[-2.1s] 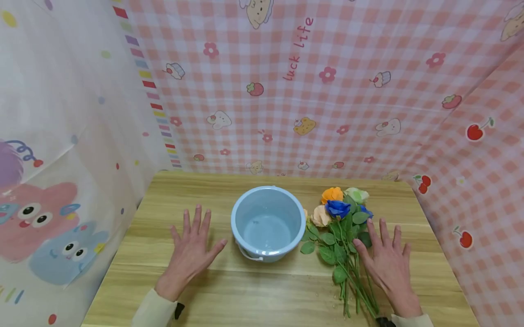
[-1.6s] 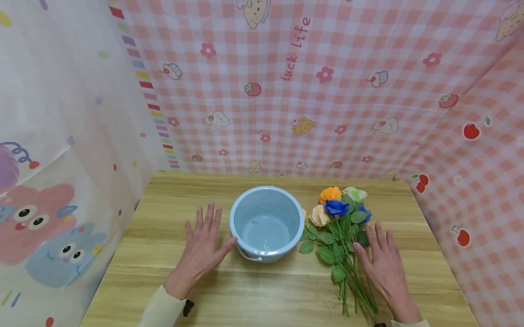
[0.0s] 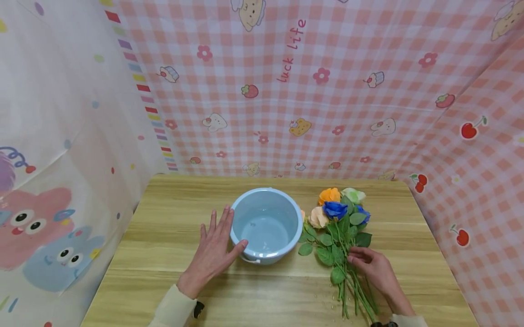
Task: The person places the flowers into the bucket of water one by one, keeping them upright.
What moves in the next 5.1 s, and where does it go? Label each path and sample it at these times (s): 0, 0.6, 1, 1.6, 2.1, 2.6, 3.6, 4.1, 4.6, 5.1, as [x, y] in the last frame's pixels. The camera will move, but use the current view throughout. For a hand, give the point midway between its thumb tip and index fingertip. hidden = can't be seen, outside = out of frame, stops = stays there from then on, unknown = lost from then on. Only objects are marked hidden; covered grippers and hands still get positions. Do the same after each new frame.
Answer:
blue rose: [342, 241] [342, 242] [341, 242] [348, 234] [348, 225] [350, 211] [333, 184] [322, 168] [306, 160] [285, 172]
right hand: [343, 249] [341, 254] [342, 253] [347, 245] [345, 235] [343, 222] [326, 199] [315, 185] [299, 177] [282, 184]

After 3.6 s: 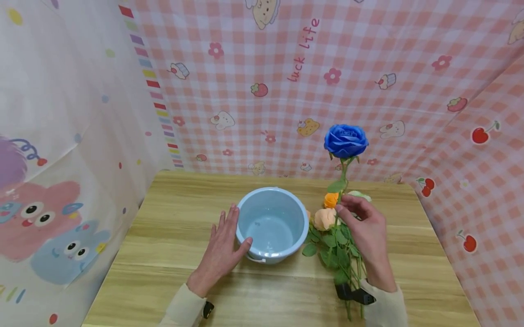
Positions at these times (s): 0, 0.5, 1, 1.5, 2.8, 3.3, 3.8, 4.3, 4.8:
blue rose: [342, 185] [332, 169] [316, 160] [294, 173] [268, 196] [262, 198] [259, 199] stops
right hand: [334, 200] [323, 186] [308, 177] [290, 184] [269, 206] [264, 207] stops

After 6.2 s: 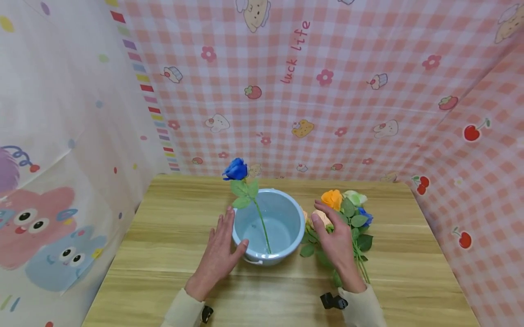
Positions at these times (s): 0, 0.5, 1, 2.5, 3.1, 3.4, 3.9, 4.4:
orange rose: [343, 220] [343, 220] [343, 220] [348, 231] [355, 223] [360, 214] [365, 204] [362, 194]
right hand: [310, 207] [335, 214] [346, 224] [356, 256] [361, 248] [364, 240] [367, 232] [362, 226]

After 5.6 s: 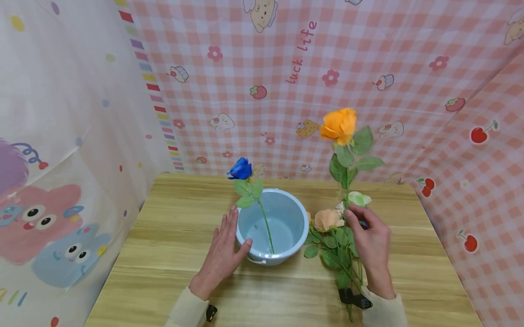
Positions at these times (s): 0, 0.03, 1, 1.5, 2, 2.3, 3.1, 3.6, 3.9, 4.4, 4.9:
orange rose: [347, 174] [346, 173] [314, 160] [301, 161] [292, 165] [289, 174] [272, 186] [267, 187] [265, 188] stops
right hand: [341, 206] [341, 206] [311, 195] [298, 193] [288, 195] [285, 200] [275, 209] [272, 210] [269, 211] [268, 214] [268, 209]

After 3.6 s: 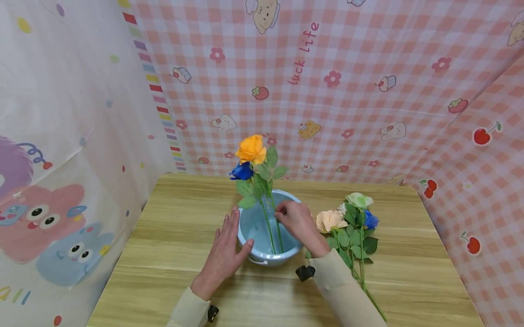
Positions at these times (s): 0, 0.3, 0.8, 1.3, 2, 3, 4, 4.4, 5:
right hand: [274, 211] [271, 212] [269, 214] [269, 210] [281, 207] [325, 223] [354, 237] [361, 241] [358, 249]

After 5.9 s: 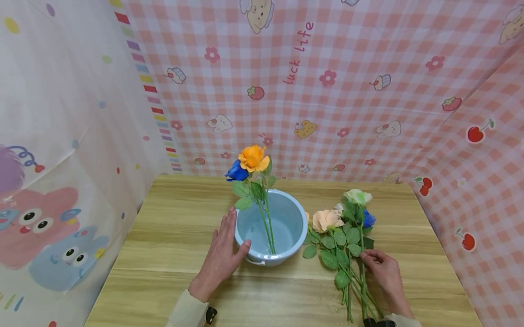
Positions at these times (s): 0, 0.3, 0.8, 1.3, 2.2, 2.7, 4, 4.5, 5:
pale green rose: [361, 233] [367, 228] [378, 218] [380, 210] [374, 198] [369, 189] [347, 158] [337, 153] [320, 157]
right hand: [357, 249] [361, 245] [367, 239] [367, 234] [360, 226] [355, 220] [330, 192] [320, 187] [306, 190]

